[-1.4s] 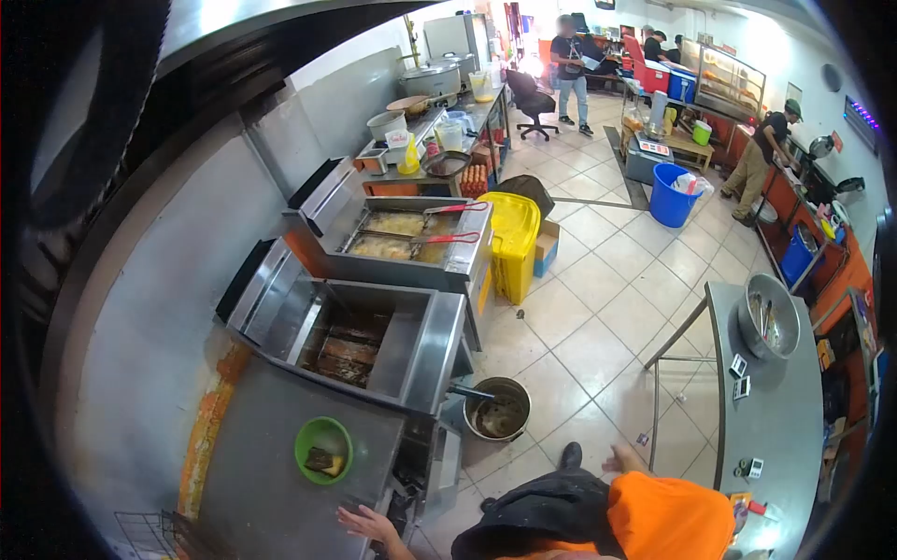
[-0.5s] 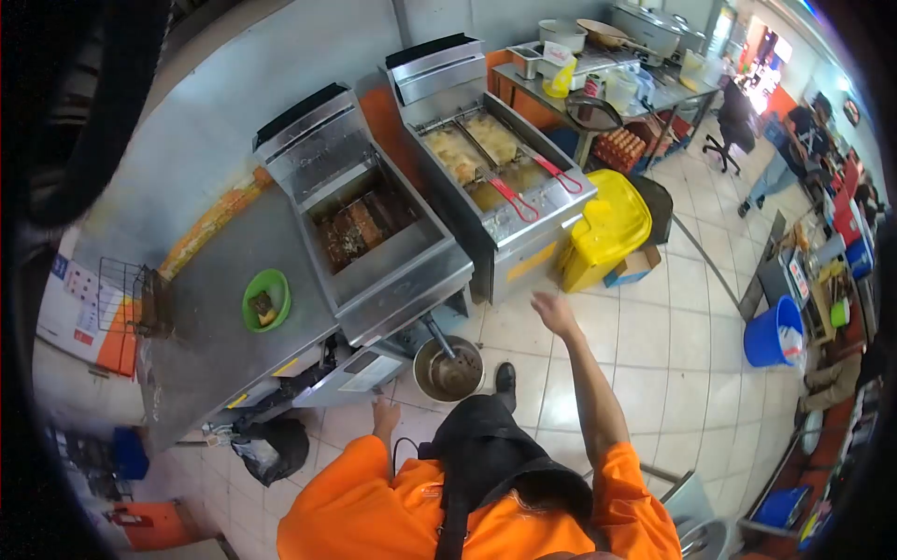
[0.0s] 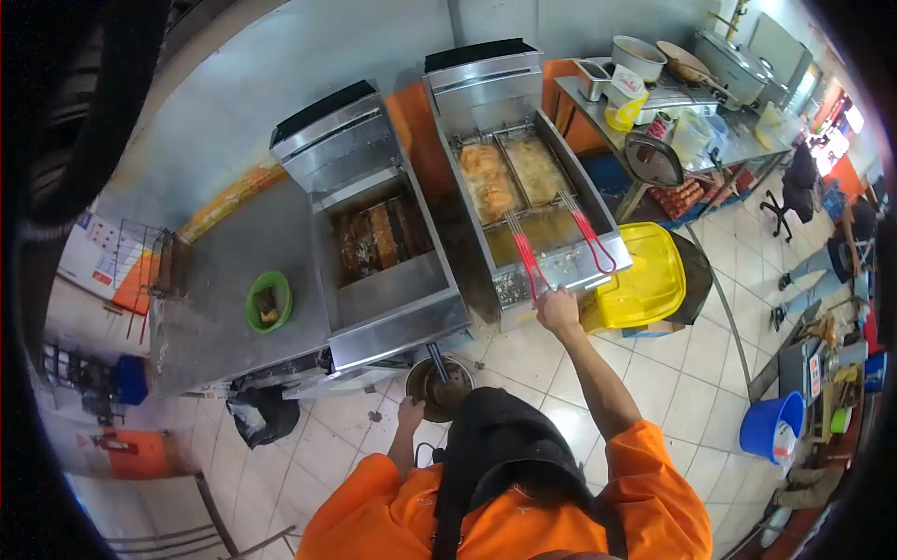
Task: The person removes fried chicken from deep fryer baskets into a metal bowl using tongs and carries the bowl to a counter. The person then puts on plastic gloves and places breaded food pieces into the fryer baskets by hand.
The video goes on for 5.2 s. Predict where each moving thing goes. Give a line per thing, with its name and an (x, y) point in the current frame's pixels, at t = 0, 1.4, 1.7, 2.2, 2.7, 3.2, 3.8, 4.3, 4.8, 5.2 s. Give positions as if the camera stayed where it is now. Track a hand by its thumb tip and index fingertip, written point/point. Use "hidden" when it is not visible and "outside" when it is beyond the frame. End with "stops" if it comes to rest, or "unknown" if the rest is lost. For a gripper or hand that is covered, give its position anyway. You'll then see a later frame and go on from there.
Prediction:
wire fryer basket with red handle: (489, 182) (491, 178) (492, 166) (487, 141) (483, 154) stops
wire fryer basket with red handle: (535, 171) (535, 171) (535, 171) (535, 171) (539, 169) (548, 151) (542, 128) (538, 139) stops
left hand: (426, 402)/(411, 397) (490, 350)/(483, 342) (559, 280)/(550, 279) (559, 245)/(552, 240) (558, 303)/(564, 308) (625, 258)/(618, 253) (629, 233)/(629, 234) (524, 458)/(518, 464) (539, 531)/(549, 528) outside/(519, 554)
right hand: (540, 306)/(541, 307) (508, 233)/(510, 235) (532, 232)/(534, 231) (527, 195)/(524, 194) (582, 238)/(578, 246) (602, 206)/(604, 204) (610, 165)/(606, 165) (581, 270)/(565, 296) (457, 413)/(432, 413) (397, 505)/(400, 496)

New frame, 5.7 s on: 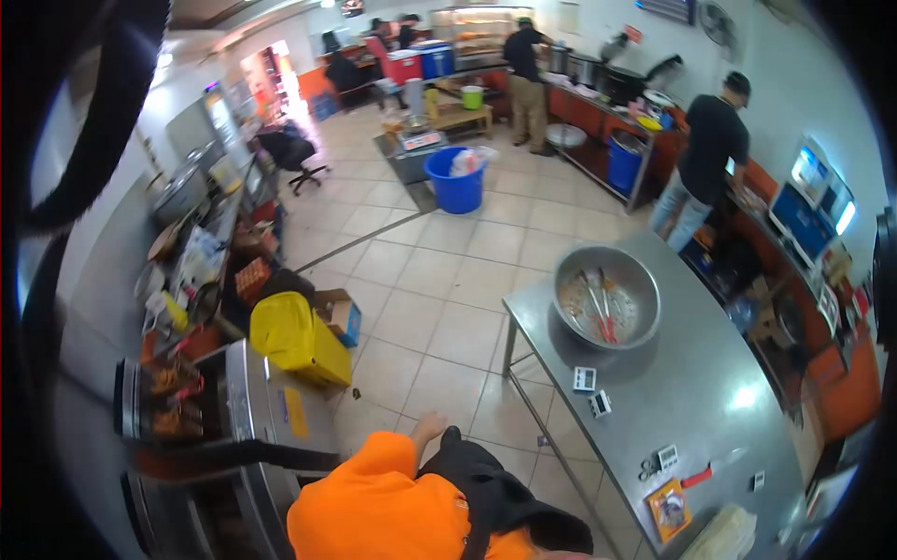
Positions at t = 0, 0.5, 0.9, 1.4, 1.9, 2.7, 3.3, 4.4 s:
wire fryer basket with red handle: (171, 417) (171, 417) (171, 417) (171, 417) (171, 417) (171, 417) (171, 417) (215, 313)
large metal bowl: (607, 297) (607, 297) (607, 297) (593, 289) (485, 220) (356, 343) (321, 353) (315, 360)
metal tongs with red handle: (598, 307) (598, 307) (598, 307) (598, 307) (598, 307) (399, 386) (400, 448) (371, 455)
left hand: (446, 417)/(439, 412) (366, 463)/(363, 468) (353, 424)/(350, 432) (469, 297)/(468, 300) (479, 264)/(475, 263) (414, 361)/(402, 366) (365, 379)/(359, 392) (326, 389)/(320, 401)
right hand: (572, 491)/(570, 493) (482, 408)/(484, 408) (569, 308)/(587, 299) (618, 342)/(623, 341) (544, 213)/(549, 198) (391, 346)/(377, 343) (359, 409)/(358, 408) (268, 298)/(272, 307)

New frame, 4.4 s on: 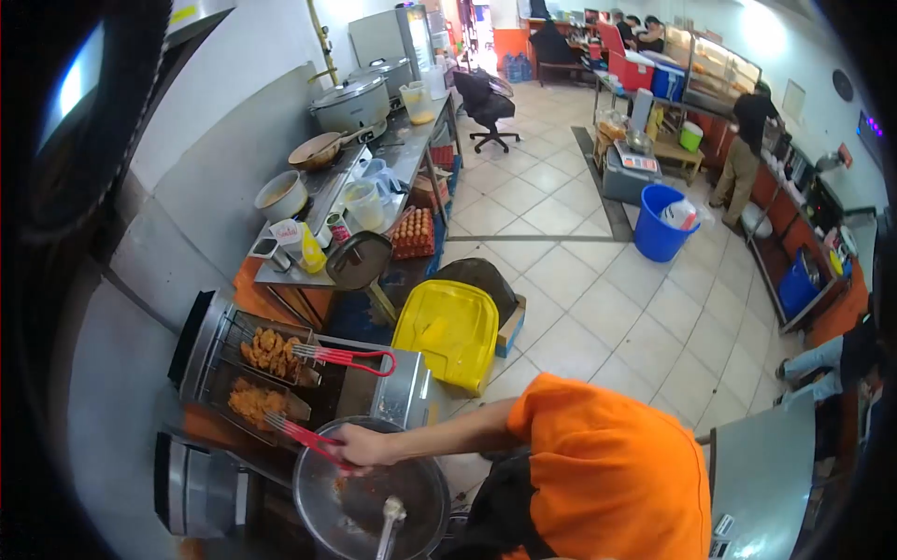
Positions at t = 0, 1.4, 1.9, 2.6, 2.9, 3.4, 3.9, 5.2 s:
wire fryer basket with red handle: (259, 406) (235, 457) (239, 434) (252, 412) stops
wire fryer basket with red handle: (278, 354) (278, 354) (278, 354) (278, 354) (266, 353) (265, 360) (258, 373) (258, 373)
large metal bowl: (371, 493) (348, 500) (348, 499) (346, 499) (346, 499) (347, 497) (347, 498) (355, 512)
metal tongs with red handle: (388, 532) (404, 526) (410, 530) (411, 536) (397, 532) (387, 543) (392, 551) (396, 545)
left hand: (372, 514)/(360, 515) (376, 559)/(367, 556) outside/(372, 556) outside/(370, 559) (377, 559)/(374, 559) outside/(364, 558) outside outside
right hand: (331, 449)/(334, 464) (328, 423)/(344, 414) (317, 405)/(311, 409) (319, 366)/(321, 340) (346, 326)/(348, 337) (361, 354)/(365, 344) (358, 336)/(353, 311) (325, 443)/(339, 456)

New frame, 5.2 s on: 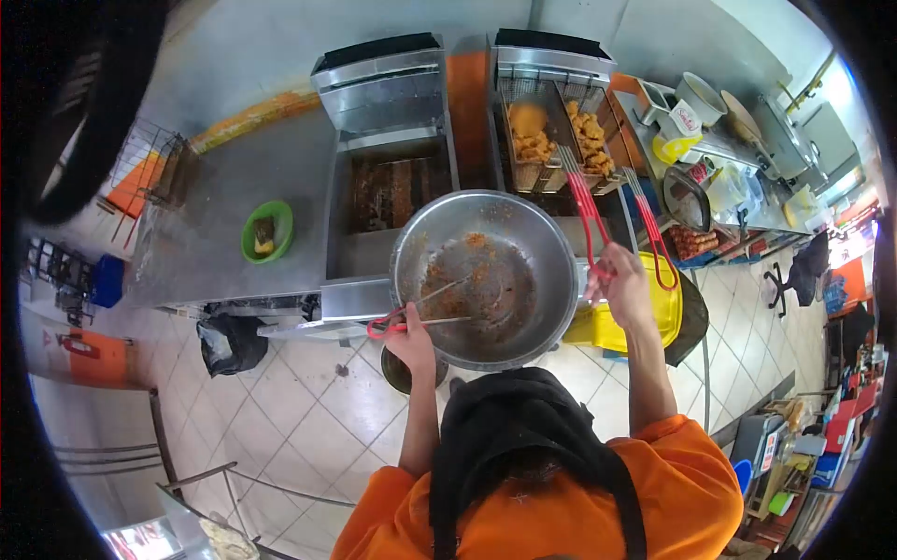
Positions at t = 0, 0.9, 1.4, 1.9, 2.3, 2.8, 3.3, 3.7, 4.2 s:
wire fryer basket with red handle: (534, 143) (535, 143) (538, 141) (529, 138) (539, 140) (534, 182) (560, 170) (548, 154) (525, 100)
large metal bowl: (484, 280) (483, 279) (486, 279) (485, 277) (479, 274) (473, 256) (477, 264) stops
metal tongs with red handle: (418, 315) (418, 314) (418, 314) (416, 309) (412, 307) (419, 271) (419, 284) (419, 294) (419, 298)
left hand: (410, 306)/(416, 320) (406, 303)/(411, 315) (408, 302)/(411, 312) (405, 298)/(412, 320) (409, 293)/(412, 309) (408, 256)/(417, 271) (414, 268)/(422, 286) (415, 279)/(422, 301) (413, 282)/(419, 303)
right hand: (605, 249)/(590, 266) (586, 277)/(579, 296) (595, 268)/(587, 284) (562, 195)/(557, 198) (587, 295)/(587, 292) (575, 371)/(573, 353) (572, 368)/(573, 348) (554, 349)/(557, 339) (531, 259)/(525, 237)

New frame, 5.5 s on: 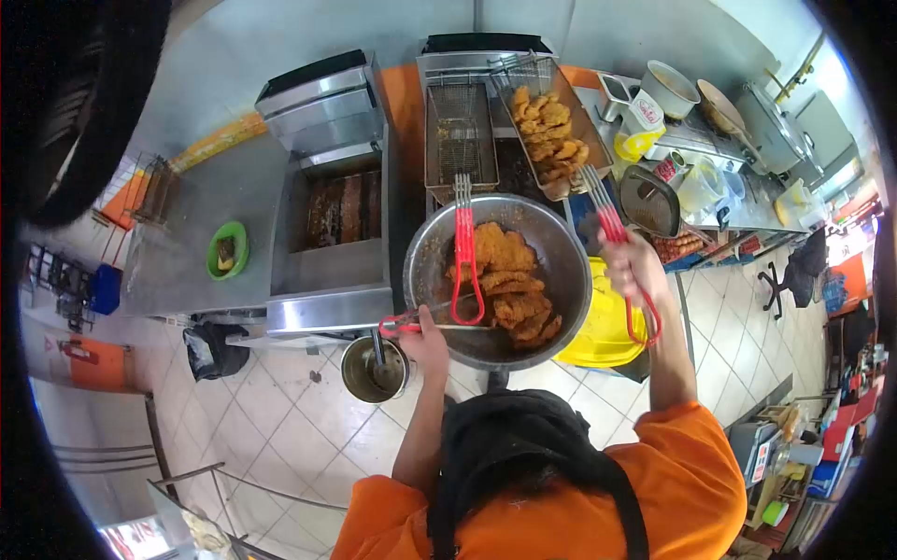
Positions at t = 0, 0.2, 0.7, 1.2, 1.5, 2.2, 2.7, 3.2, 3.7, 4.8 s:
wire fryer basket with red handle: (549, 130) (583, 182) (583, 242) (596, 225) (581, 150) (540, 143) (540, 143) (540, 143) hidden hidden
large metal bowl: (498, 281) (509, 280) (521, 281) (509, 288) (506, 285) (495, 297) (546, 321) (692, 404) (756, 393) (835, 348)
metal tongs with red handle: (430, 319) (444, 319) (473, 305) (454, 316) (443, 325) (409, 327) (459, 344) (658, 369) (757, 347) (836, 318)
left hand: (422, 307)/(431, 323) (440, 300)/(448, 318) (470, 295)/(476, 306) (455, 303)/(463, 312) (444, 311)/(450, 323) (403, 315)/(410, 321) (459, 332)/(462, 340) (661, 357)/(659, 366) (760, 344)/(755, 351) (837, 317)/(835, 320)
right hand: (610, 250)/(606, 237) (636, 357)/(628, 339) (599, 429)/(599, 404) (583, 425)/(586, 397) (580, 291)/(575, 263) (604, 257)/(591, 266) (633, 306)/(619, 312) (727, 439)/(713, 432) (759, 432)/(753, 432) (833, 376)/(831, 376)

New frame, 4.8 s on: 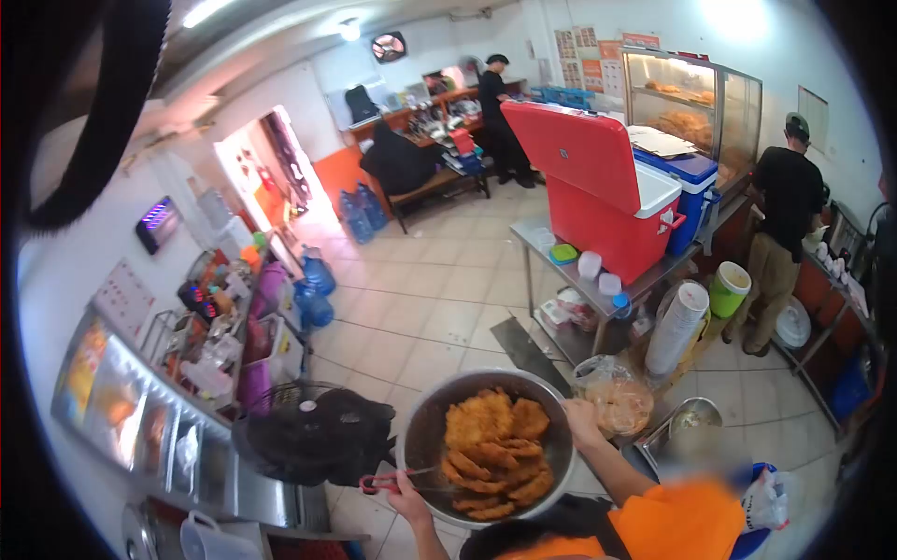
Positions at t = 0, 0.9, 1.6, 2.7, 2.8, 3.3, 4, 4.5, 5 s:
large metal bowl: (486, 447) (449, 199) (481, 154) (572, 161) (583, 158) (623, 139) (660, 122) (664, 128) (651, 114)
metal tongs with red handle: (402, 482) (411, 197) (455, 146) (556, 145) (566, 143) (604, 129) (640, 115) (645, 120) (638, 112)
left hand: (398, 474)/(409, 475) (410, 209)/(415, 214) (462, 157)/(461, 163) (561, 157)/(560, 161) (570, 155)/(570, 157) (609, 140)/(610, 142) (638, 117)/(638, 120) (643, 121)/(641, 122) (643, 132)/(642, 134)
right hand: (561, 401)/(558, 407) (498, 204)/(496, 208) (527, 169)/(525, 171) (600, 196)/(600, 201) (613, 191)/(611, 195) (661, 165)/(660, 168) (683, 130)/(684, 135) (684, 136)/(684, 139) (662, 120)/(663, 123)

